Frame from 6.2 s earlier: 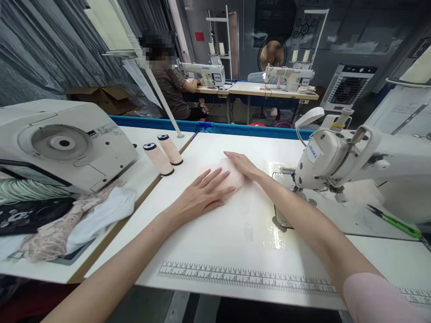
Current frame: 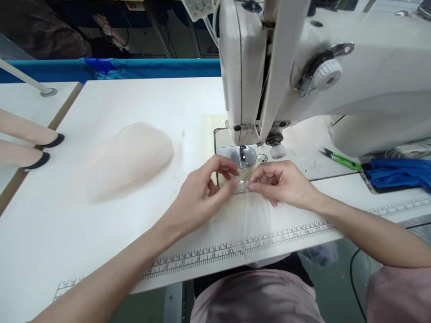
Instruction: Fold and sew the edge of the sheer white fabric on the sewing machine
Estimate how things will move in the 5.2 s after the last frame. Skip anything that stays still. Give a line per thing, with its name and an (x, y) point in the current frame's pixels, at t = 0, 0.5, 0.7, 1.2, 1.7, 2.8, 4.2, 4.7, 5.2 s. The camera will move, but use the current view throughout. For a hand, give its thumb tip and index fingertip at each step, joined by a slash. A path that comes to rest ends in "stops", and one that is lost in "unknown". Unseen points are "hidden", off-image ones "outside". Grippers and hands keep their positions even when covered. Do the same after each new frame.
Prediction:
sheer white fabric piece: (249, 205) (245, 199) (247, 198) (247, 198) (248, 198) (248, 205) (251, 182) stops
left hand: (231, 182)/(236, 172) (236, 189)/(234, 191) (236, 187)/(235, 187) (240, 186)/(240, 189) (238, 188)/(241, 190) (243, 192)/(249, 192) (243, 184)/(249, 169) (243, 182)/(247, 167) (242, 179)/(247, 166)
right hand: (245, 192)/(252, 191) (250, 187)/(250, 180) (252, 188)/(250, 182) (253, 185)/(251, 181) (253, 185)/(252, 183) (260, 201)/(259, 211) (254, 169)/(256, 168) (255, 166)/(251, 159) (255, 165)/(251, 157)

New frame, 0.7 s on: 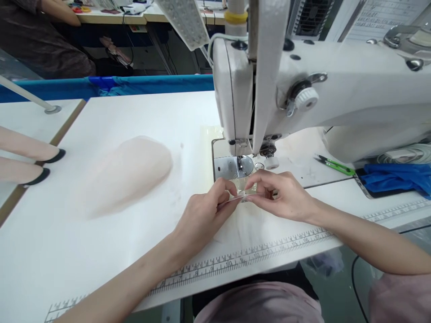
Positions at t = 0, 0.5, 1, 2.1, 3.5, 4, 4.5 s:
sheer white fabric piece: (245, 208) (245, 208) (246, 207) (246, 215) (249, 191) stops
left hand: (234, 197)/(233, 197) (238, 197)/(238, 199) (236, 198)/(239, 200) (241, 202)/(246, 202) (241, 194)/(247, 178) (241, 191)/(245, 177) (240, 189)/(244, 175)
right hand: (250, 198)/(247, 192) (250, 195)/(248, 191) (250, 195)/(249, 193) (257, 211)/(257, 221) (252, 179)/(254, 177) (252, 176)/(249, 168) (253, 175)/(249, 166)

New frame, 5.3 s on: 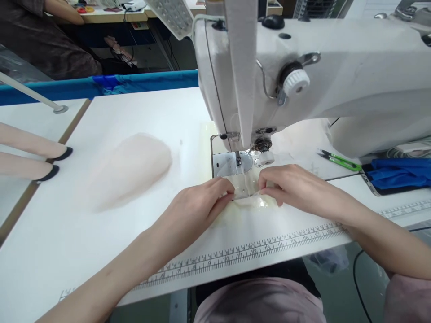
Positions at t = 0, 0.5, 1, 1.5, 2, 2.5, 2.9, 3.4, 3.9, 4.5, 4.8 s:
sheer white fabric piece: (246, 192) (246, 187) (244, 172) (244, 189) (243, 187) (243, 180) (241, 177) (242, 169) (243, 178) stops
left hand: (230, 192)/(231, 198) (235, 187)/(235, 193) (238, 175)/(236, 186) (239, 193)/(237, 200) (233, 199)/(246, 190) (234, 183)/(243, 175) (232, 180)/(239, 175) (235, 169)/(240, 175) (235, 189)/(245, 181) (234, 181)/(244, 173) (234, 181)/(244, 174)
right hand: (266, 188)/(270, 198) (256, 196)/(254, 191) (253, 168)/(246, 167) (254, 186)/(253, 194) (254, 186)/(251, 194) (253, 174)/(249, 179) (250, 170)/(248, 176) (247, 165)/(248, 168) (253, 178)/(247, 183) (252, 171)/(245, 175) (251, 171)/(245, 174)

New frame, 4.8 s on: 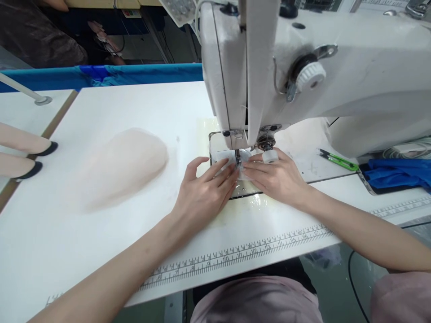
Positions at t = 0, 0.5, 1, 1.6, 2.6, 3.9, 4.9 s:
left hand: (234, 180)/(244, 173) (233, 181)/(242, 173) (233, 178)/(240, 169) (232, 178)/(239, 167) (230, 178)/(236, 172) (238, 185)/(243, 170) (236, 197)/(243, 181)
right hand: (251, 170)/(245, 173) (251, 171)/(244, 172) (250, 169)/(243, 172) (252, 167)/(244, 168) (252, 182)/(242, 185) (249, 171)/(246, 166) (253, 183)/(249, 189)

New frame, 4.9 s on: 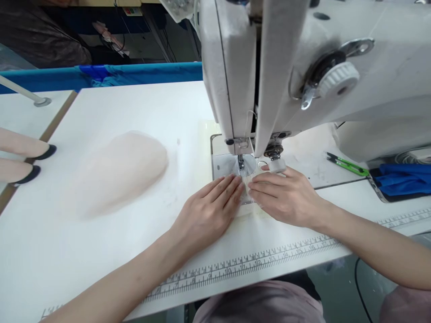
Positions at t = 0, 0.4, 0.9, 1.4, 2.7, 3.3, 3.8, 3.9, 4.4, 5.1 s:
sheer white fabric piece: (246, 188) (246, 188) (245, 185) (244, 183) (243, 176) (241, 172) (234, 196) (237, 195) (243, 198) (250, 192)
left hand: (240, 205)/(247, 187) (238, 204)/(247, 186) (236, 199)/(245, 185) (237, 200)/(246, 186) (241, 189)/(243, 172) (234, 179)/(234, 160) (237, 197)/(229, 187) (234, 191)/(219, 179) (237, 189)/(237, 188) (236, 192)/(242, 181)
right hand: (258, 190)/(254, 196) (258, 189)/(253, 195) (256, 187)/(248, 186) (256, 185)/(246, 184) (253, 177)/(249, 174) (256, 174)/(254, 174) (251, 204)/(244, 214) (259, 198)/(255, 212) (253, 192)/(240, 175) (262, 193)/(248, 188)

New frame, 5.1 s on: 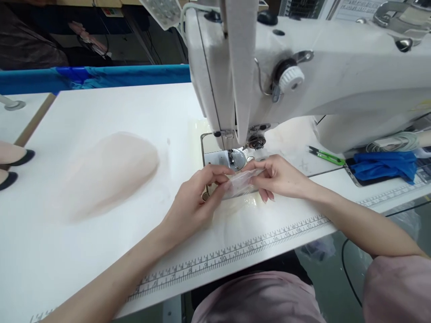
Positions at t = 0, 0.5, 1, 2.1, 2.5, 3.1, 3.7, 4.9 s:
sheer white fabric piece: (240, 184) (235, 200) (237, 199) (236, 199) (236, 200) (237, 201) (241, 203) (239, 206)
left hand: (227, 184)/(232, 173) (231, 188)/(226, 183) (228, 189)/(227, 190) (226, 190)/(226, 199) (225, 191)/(226, 200) (225, 190)/(230, 191) (228, 189)/(232, 190) (229, 190)/(228, 193)
right hand: (251, 184)/(238, 181) (236, 188)/(240, 190) (241, 184)/(238, 186) (246, 188)/(238, 184) stops

